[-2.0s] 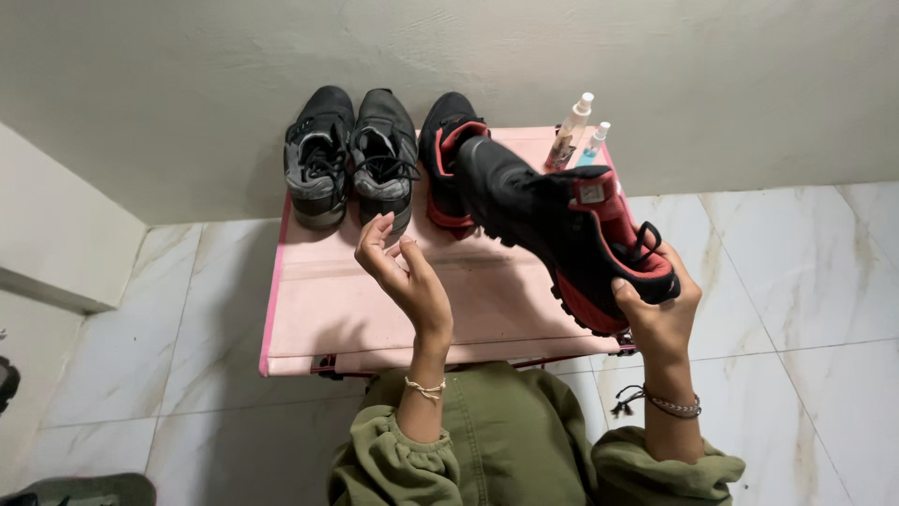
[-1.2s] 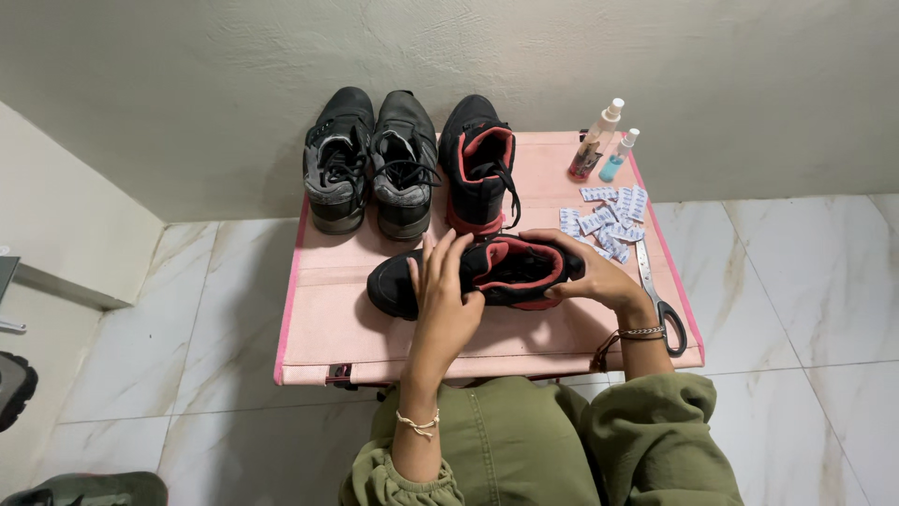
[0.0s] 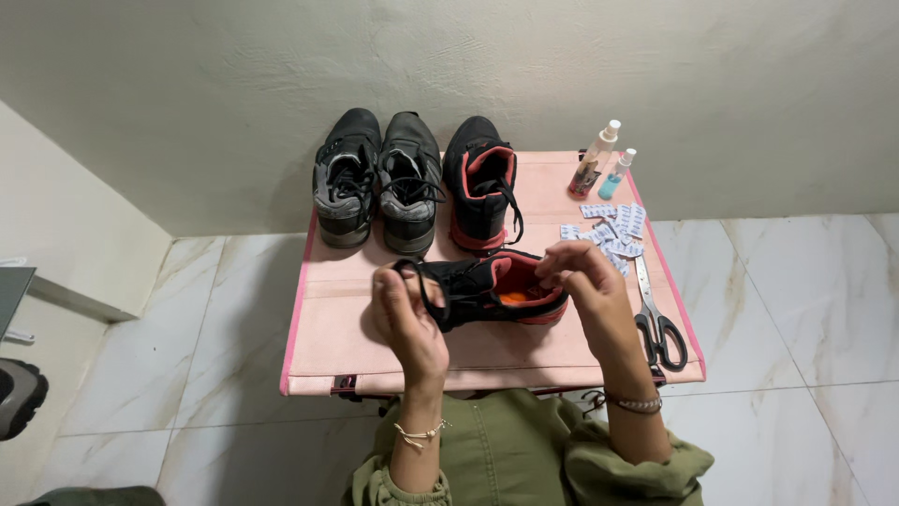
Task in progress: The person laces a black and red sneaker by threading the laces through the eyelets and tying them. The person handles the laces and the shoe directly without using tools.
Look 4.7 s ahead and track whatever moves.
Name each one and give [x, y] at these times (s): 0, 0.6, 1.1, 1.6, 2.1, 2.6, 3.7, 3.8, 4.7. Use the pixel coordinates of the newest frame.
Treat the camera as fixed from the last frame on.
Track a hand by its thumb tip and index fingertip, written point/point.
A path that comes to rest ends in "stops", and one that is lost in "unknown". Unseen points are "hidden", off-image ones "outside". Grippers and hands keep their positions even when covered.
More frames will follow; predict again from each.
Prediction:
black and red sneaker: [480, 181] [480, 181] [480, 181] [499, 174] [516, 170] stops
black shoelace: [428, 288] [399, 333] [399, 333] [399, 333] [399, 333] [399, 333] [463, 218] [440, 250] [499, 273]
left hand: [382, 276]/[410, 274] [454, 303]/[457, 267] [487, 324]/[469, 261] [489, 322]/[467, 262] [482, 326]/[467, 258] [493, 290]/[453, 271] [436, 195]/[470, 186] [395, 190]/[427, 177] [361, 224]/[380, 239]
right hand: [563, 277]/[550, 250] [505, 316]/[539, 280] [480, 220]/[530, 177] [490, 205]/[531, 184] [548, 218]/[579, 179] [537, 237]/[535, 215] [472, 273]/[449, 248] [464, 297]/[452, 303] [599, 270]/[590, 263]

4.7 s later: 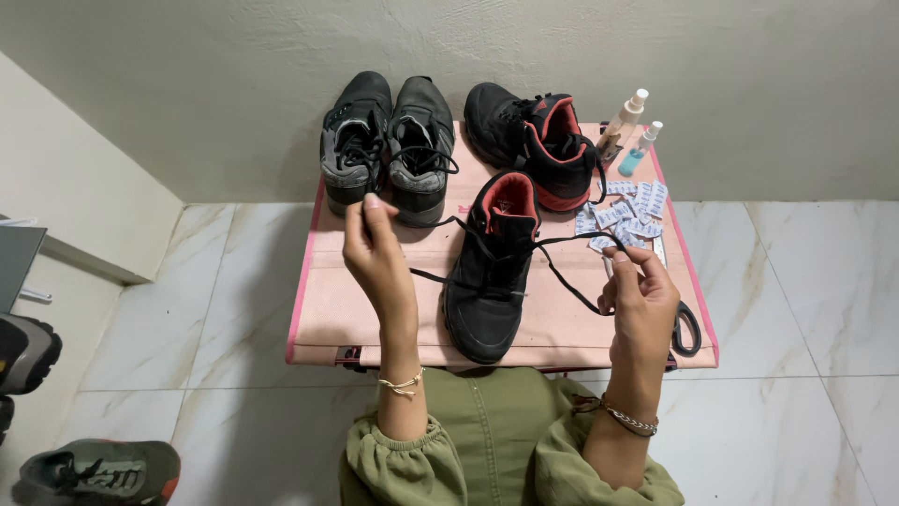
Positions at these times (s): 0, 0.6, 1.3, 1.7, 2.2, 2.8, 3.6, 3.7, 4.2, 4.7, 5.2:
black shoelace: [513, 253] [516, 251] [538, 258] [528, 257] [525, 260] [523, 258] [527, 238] [524, 249] [526, 261] [531, 274] [528, 287]
left hand: [369, 198]/[389, 214] [444, 209]/[454, 233] [528, 261]/[521, 258] [528, 253]/[530, 259] [504, 239]/[508, 264] [520, 253]/[515, 273] [445, 217]/[454, 247] [490, 236]/[494, 261] [486, 243]/[491, 263] [489, 269]/[499, 257] [522, 325]/[520, 315]
right hand: [620, 253]/[611, 245] [595, 271]/[576, 281] [605, 268]/[598, 251] [544, 265]/[548, 224] [563, 253]/[555, 239] [531, 261]/[523, 240] [599, 248]/[601, 225] [555, 247]/[560, 209] [587, 242]/[592, 221] [531, 286]/[527, 291] [542, 253]/[495, 282]

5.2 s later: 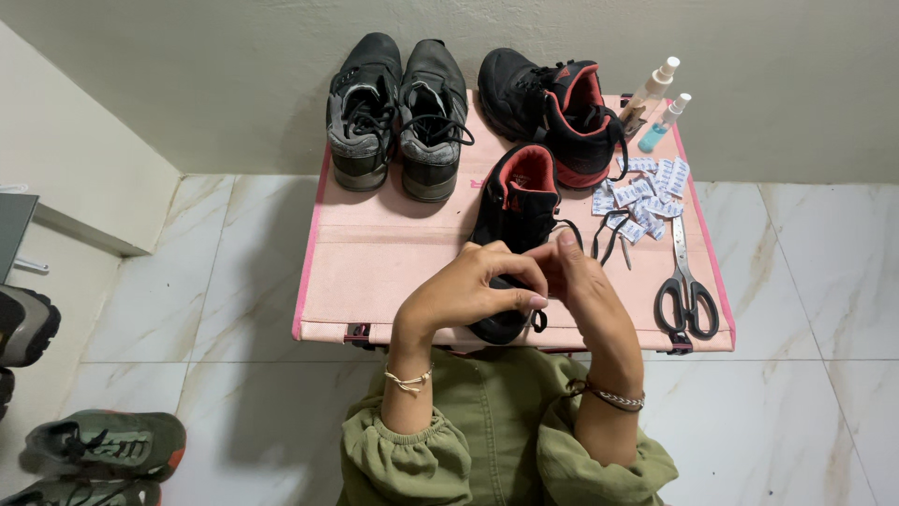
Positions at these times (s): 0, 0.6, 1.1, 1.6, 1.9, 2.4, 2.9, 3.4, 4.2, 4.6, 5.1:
black shoelace: [548, 267] [535, 263] [521, 264] [530, 285] [528, 292] [519, 270] [542, 256] [495, 279] [501, 270] stops
left hand: [544, 307]/[542, 297] [515, 233]/[499, 209] [494, 253]/[491, 254] [475, 331]/[452, 299] [430, 344]/[427, 324] [511, 272]/[520, 262] [534, 263]/[538, 231] [410, 224]/[429, 224] [480, 271]/[477, 280] [479, 275]/[476, 279] [493, 283]/[485, 284]
right hand: [567, 232]/[513, 262] [540, 231]/[528, 240] [500, 256]/[497, 255] [524, 252]/[520, 246] [527, 247]/[521, 244] [497, 271]/[482, 250] [556, 246]/[558, 247] [535, 259]/[522, 242] [515, 269]/[516, 263] stops

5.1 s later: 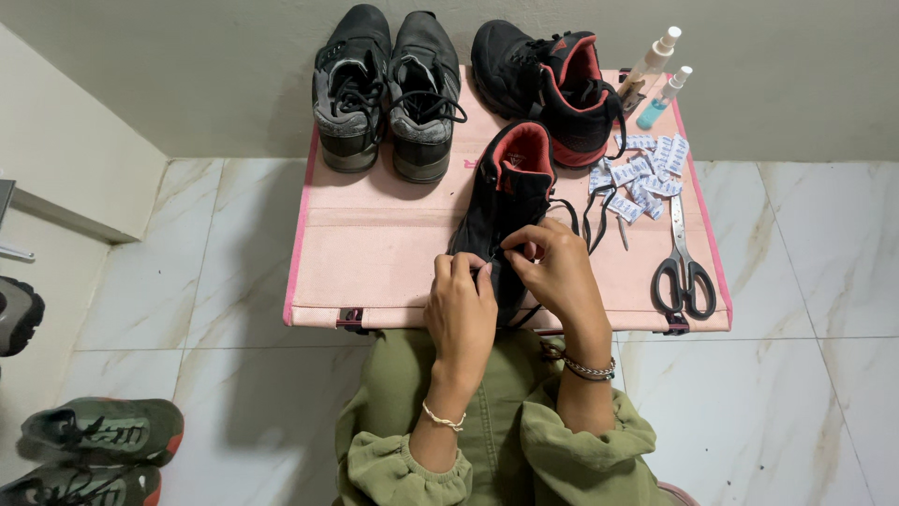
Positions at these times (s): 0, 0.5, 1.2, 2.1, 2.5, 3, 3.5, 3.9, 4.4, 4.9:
black and red sneaker: [503, 222] [504, 223] [502, 223] [505, 225] [505, 220] [510, 221] [508, 222] [509, 218] [526, 235] [474, 255]
black shoelace: [497, 254] [495, 252] [495, 256] [512, 253] [516, 249] [525, 252] [544, 272] [569, 242] [559, 245] [519, 234]
left hand: [486, 269]/[478, 270] [484, 265]/[477, 269] [484, 265]/[480, 264] [485, 267]/[478, 269] [508, 266]/[499, 270] [508, 261]/[499, 266] [528, 268]/[533, 272] [490, 224]/[461, 229] [528, 268]/[490, 261] [509, 319]/[454, 293]
right hand: [509, 257]/[506, 247] [509, 255]/[504, 246] [502, 258]/[499, 250] [537, 226]/[558, 209] [541, 215]/[541, 185] [564, 236]/[561, 225] [602, 248]/[591, 246] [586, 194]/[585, 193] [577, 218]/[573, 216] [499, 217]/[501, 220]

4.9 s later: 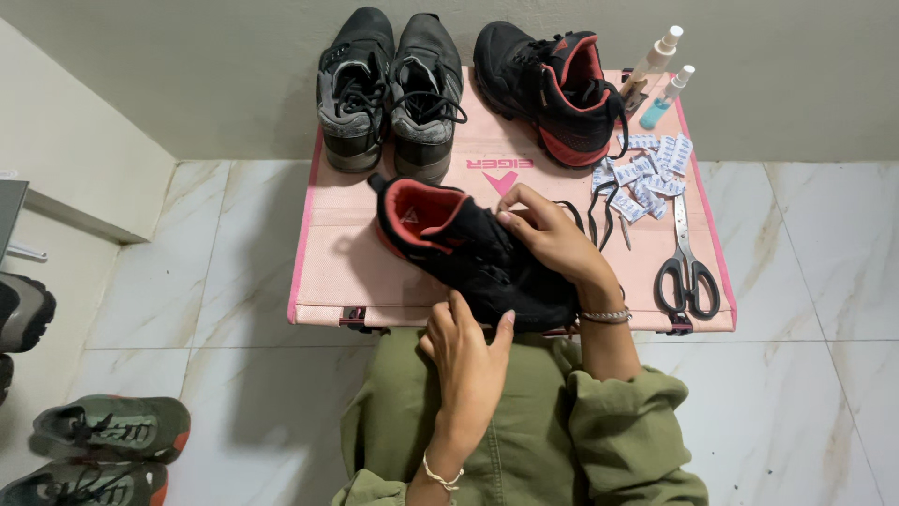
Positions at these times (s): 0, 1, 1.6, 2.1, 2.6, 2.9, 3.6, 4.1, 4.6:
black and red sneaker: [475, 253] [442, 238] [443, 237] [443, 236] [443, 237] [445, 239] [443, 239] [456, 236] [454, 240]
black shoelace: [520, 232] [502, 252] [501, 248] [496, 245] [495, 251] [494, 251] [488, 248] [488, 256] [482, 249]
left hand: [509, 317]/[455, 291] [481, 256]/[485, 244] [486, 259]/[485, 251] [479, 262]/[482, 243] [485, 259]/[483, 251] [486, 256]/[480, 251] [487, 242]/[481, 242] [487, 260]/[493, 255] [411, 228]/[436, 237]
right hand: [500, 215]/[501, 218] [505, 259]/[506, 239] [510, 259]/[504, 238] [504, 255]/[493, 232] [500, 251]/[508, 250] [499, 253]/[508, 246] [487, 254]/[489, 250] [486, 257]/[485, 252] [557, 245]/[554, 238]

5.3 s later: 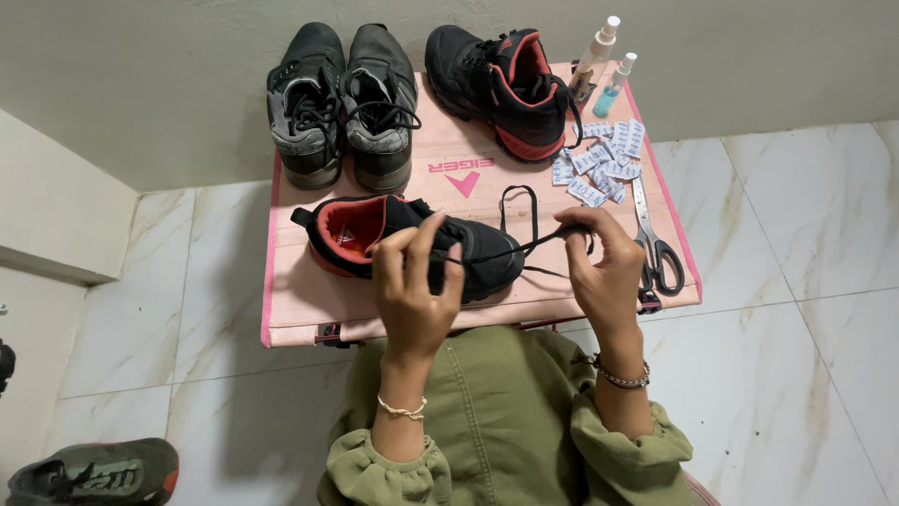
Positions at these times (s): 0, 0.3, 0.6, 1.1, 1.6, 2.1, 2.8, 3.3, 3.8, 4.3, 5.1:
black shoelace: [506, 252] [510, 247] [527, 230] [454, 228] [485, 250] [492, 241] [536, 267] [466, 239] [473, 239] stops
left hand: [453, 243]/[440, 212] [486, 251]/[500, 249] [420, 256]/[400, 209] [324, 252]/[358, 260] [417, 255]/[440, 264] [488, 260]/[486, 232] [535, 293]/[527, 286] [457, 241]/[453, 222] [455, 229]/[453, 231] stops
right hand: [574, 229]/[556, 222] [517, 245]/[508, 220] [570, 208]/[551, 191] [548, 219]/[542, 178] [532, 237]/[524, 198] [507, 238]/[492, 228] [544, 221]/[543, 190] [471, 236]/[473, 231] [475, 239]/[475, 234] [478, 236]/[476, 232] [478, 232]/[476, 232]

